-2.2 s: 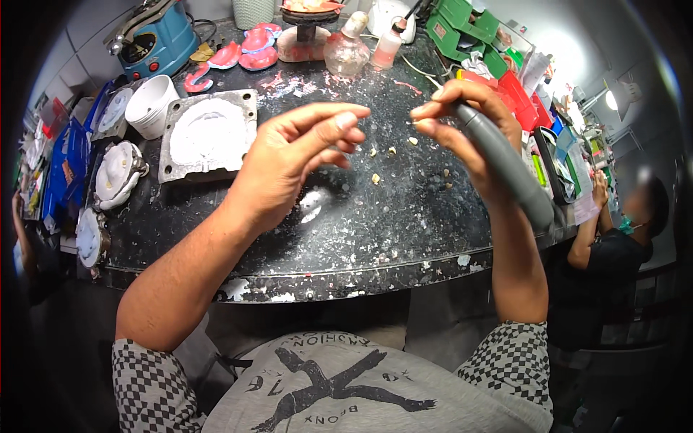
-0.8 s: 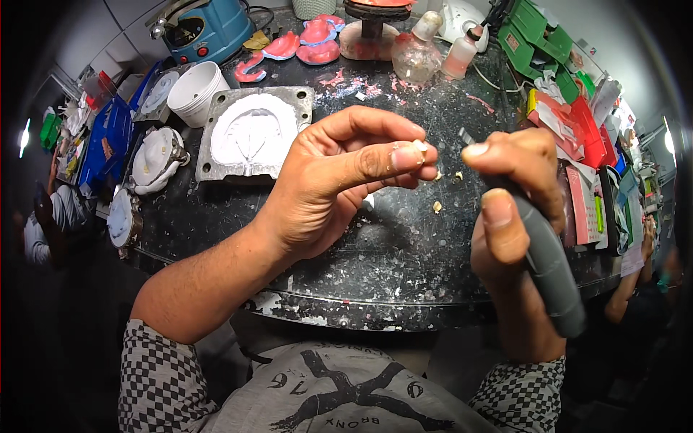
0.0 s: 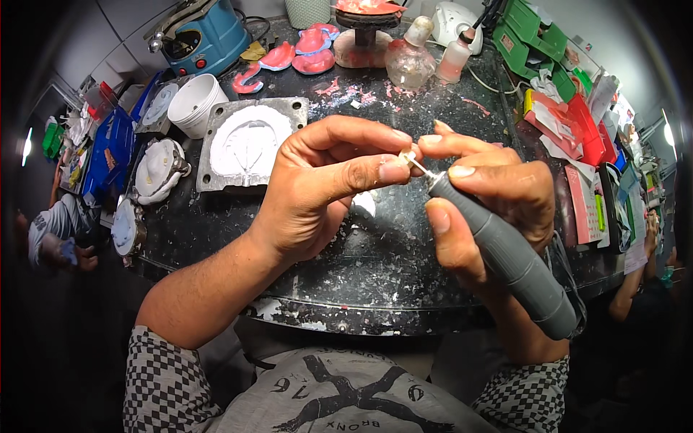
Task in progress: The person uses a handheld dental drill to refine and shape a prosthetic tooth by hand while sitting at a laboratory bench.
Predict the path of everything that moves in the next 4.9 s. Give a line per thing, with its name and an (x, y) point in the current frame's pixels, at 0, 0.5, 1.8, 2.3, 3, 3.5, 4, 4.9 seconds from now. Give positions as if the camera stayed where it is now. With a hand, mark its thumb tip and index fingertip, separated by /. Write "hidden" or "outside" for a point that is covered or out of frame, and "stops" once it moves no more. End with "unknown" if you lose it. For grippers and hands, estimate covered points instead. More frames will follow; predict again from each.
gray handheld dental drill: (500, 249) (505, 249) (516, 233) (494, 255) (492, 265) (493, 261) (493, 270) (487, 251)
small ivory prosthetic tooth: (407, 157) hidden (402, 152) (422, 144) (418, 158) (422, 158) (416, 157) (405, 155)
right hand: (428, 218)/(469, 180) (435, 208)/(472, 175) (437, 183)/(483, 151) (439, 162)/(465, 152) (429, 171)/(459, 161) (438, 165)/(467, 159) (446, 161)/(468, 158) (423, 177)/(449, 167)

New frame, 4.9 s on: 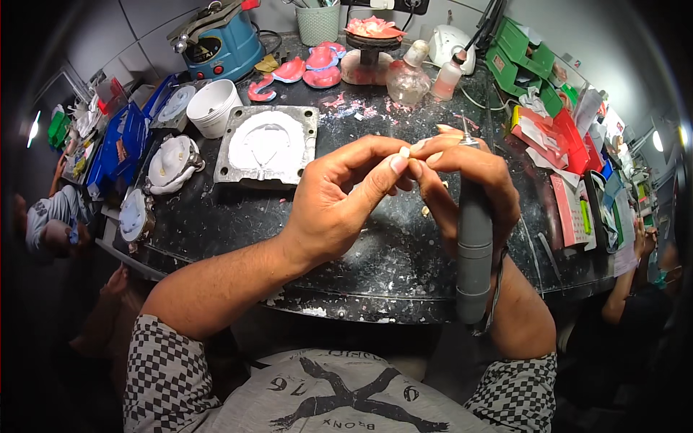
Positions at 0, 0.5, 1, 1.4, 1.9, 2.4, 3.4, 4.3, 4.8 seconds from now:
gray handheld dental drill: (474, 229) (487, 231) (481, 220) stops
left hand: (402, 168)/(416, 155) (384, 135)/(396, 123) (377, 145)/(393, 136) (385, 145)/(399, 137) unknown
right hand: (420, 170)/(440, 160) (431, 175)/(444, 145) (424, 193)/(452, 165) (433, 190)/(455, 159) (430, 184)/(450, 158) (425, 185)/(445, 162) stops

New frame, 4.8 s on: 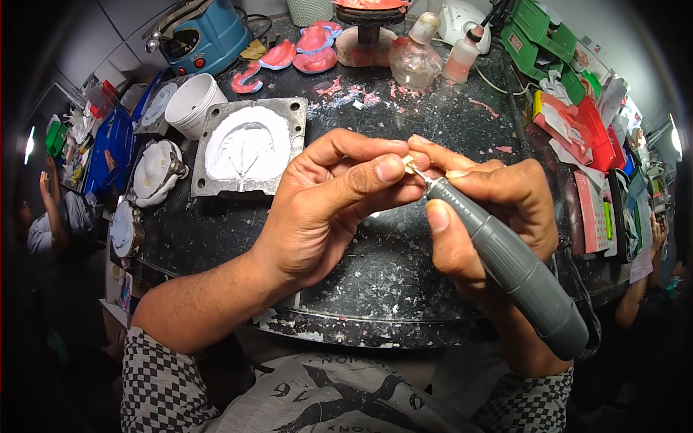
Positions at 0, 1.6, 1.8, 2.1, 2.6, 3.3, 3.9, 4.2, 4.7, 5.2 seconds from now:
gray handheld dental drill: (506, 261) (507, 263) (509, 264) (513, 263) (511, 263) (545, 223) (578, 159) (594, 137) (581, 134) (582, 138)
small ivory prosthetic tooth: (408, 163) (410, 163) (410, 163) (411, 164) (412, 163) (408, 161) (404, 150) (455, 200) (496, 183) (496, 179)
left hand: (382, 164)/(392, 149) (384, 164)/(393, 150) (383, 164)/(392, 149) (384, 162)/(392, 148) (383, 164)/(394, 150) (381, 154)/(397, 141) (385, 159)/(405, 135) (436, 220)/(447, 203) (499, 181)/(499, 173) (474, 169)/(482, 159)
right hand: (437, 202)/(463, 181) (439, 202)/(463, 184) (439, 203)/(463, 185) (431, 200)/(464, 178) (433, 202)/(462, 181) (487, 160)/(500, 129) (531, 86)/(542, 86) (563, 75)/(575, 87) (569, 82)/(579, 96) (573, 85)/(583, 101)

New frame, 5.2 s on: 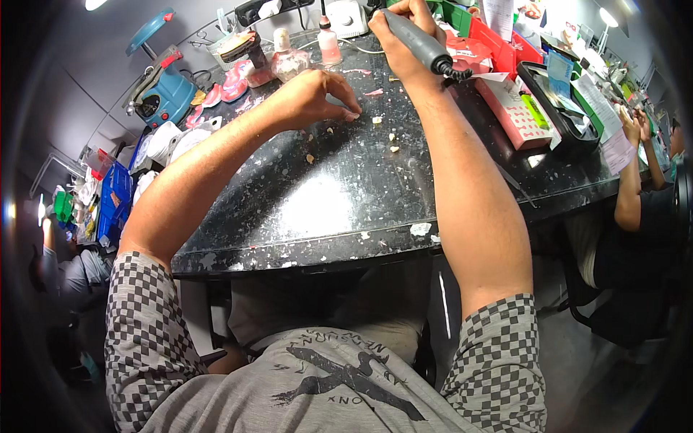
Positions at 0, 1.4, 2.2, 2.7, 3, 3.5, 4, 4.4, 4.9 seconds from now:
gray handheld dental drill: (417, 42) (268, 145) (279, 140) (279, 140) (282, 137) (280, 140) (286, 144) (277, 129) (291, 134)
small ivory prosthetic tooth: (356, 115) (228, 112) stops
left hand: (350, 119)/(356, 110) (234, 126)/(249, 107) stops
right hand: (375, 11)/(395, 15) (259, 155)/(246, 108) (266, 134)/(253, 104) (265, 133)/(252, 104) (266, 132)/(254, 104) (264, 137)/(249, 105) (265, 142)/(250, 114) (261, 133)/(254, 97) (265, 135)/(264, 98)

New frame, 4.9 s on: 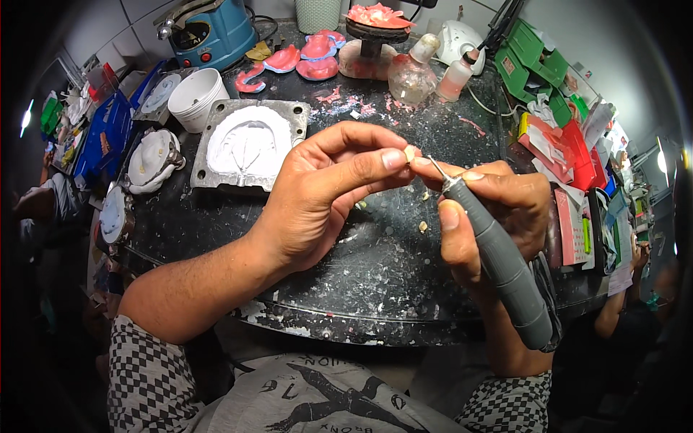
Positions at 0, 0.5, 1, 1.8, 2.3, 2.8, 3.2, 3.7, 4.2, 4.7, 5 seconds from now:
small ivory prosthetic tooth: (410, 153) (409, 158) (412, 168) (411, 174) stops
left hand: (392, 160)/(397, 139) (394, 165)/(405, 143) (391, 166)/(397, 153) (384, 175)/(391, 164) stops
right hand: (431, 209)/(477, 180) (436, 206)/(479, 175) (445, 216)/(473, 192) (437, 215)/(462, 193) (439, 214)/(463, 193) (439, 217)/(466, 192) (439, 217)/(467, 191) (430, 216)/(457, 192) (438, 217)/(462, 193) (429, 214)/(459, 189) (430, 217)/(461, 191)

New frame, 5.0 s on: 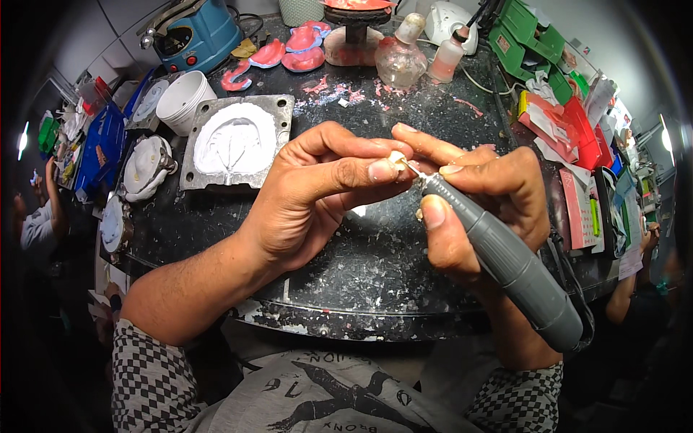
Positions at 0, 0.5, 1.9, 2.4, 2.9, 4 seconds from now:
gray handheld dental drill: (502, 255) (501, 254) (506, 254) (504, 257) (507, 254) (566, 152)
small ivory prosthetic tooth: (397, 160) (396, 158) (398, 153) (394, 141) (389, 138) (463, 171)
left hand: (370, 165)/(371, 153) (373, 167)/(368, 150) (376, 156)/(383, 142) (370, 154)/(389, 126) (371, 140)/(391, 123) (461, 157)/(450, 147)
right hand: (419, 204)/(451, 173) (418, 200)/(449, 175) (433, 196)/(467, 165) (439, 200)/(472, 165) (426, 195)/(470, 159) (566, 97)/(581, 113)

